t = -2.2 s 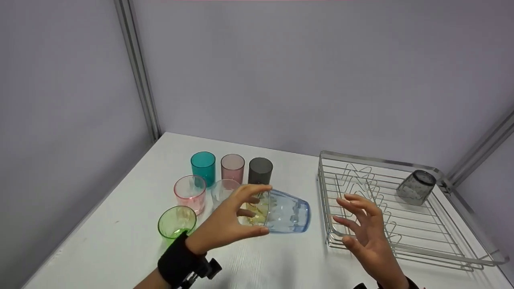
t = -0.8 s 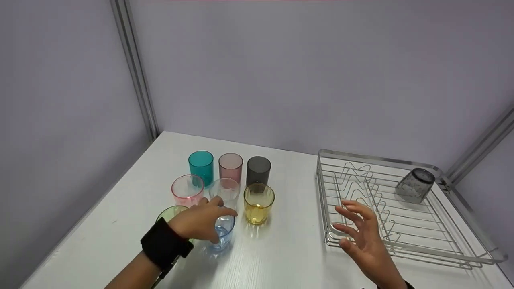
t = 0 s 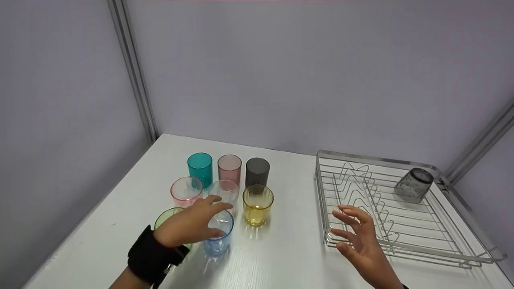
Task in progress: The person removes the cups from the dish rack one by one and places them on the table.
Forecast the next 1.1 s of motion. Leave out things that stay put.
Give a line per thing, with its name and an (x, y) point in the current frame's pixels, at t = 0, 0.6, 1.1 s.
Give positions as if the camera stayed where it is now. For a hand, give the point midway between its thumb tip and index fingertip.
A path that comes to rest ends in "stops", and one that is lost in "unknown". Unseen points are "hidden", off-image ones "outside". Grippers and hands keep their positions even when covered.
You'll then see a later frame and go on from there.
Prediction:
left hand: (228, 223) (260, 228) (259, 235)
right hand: (339, 226) (337, 231) (352, 205)

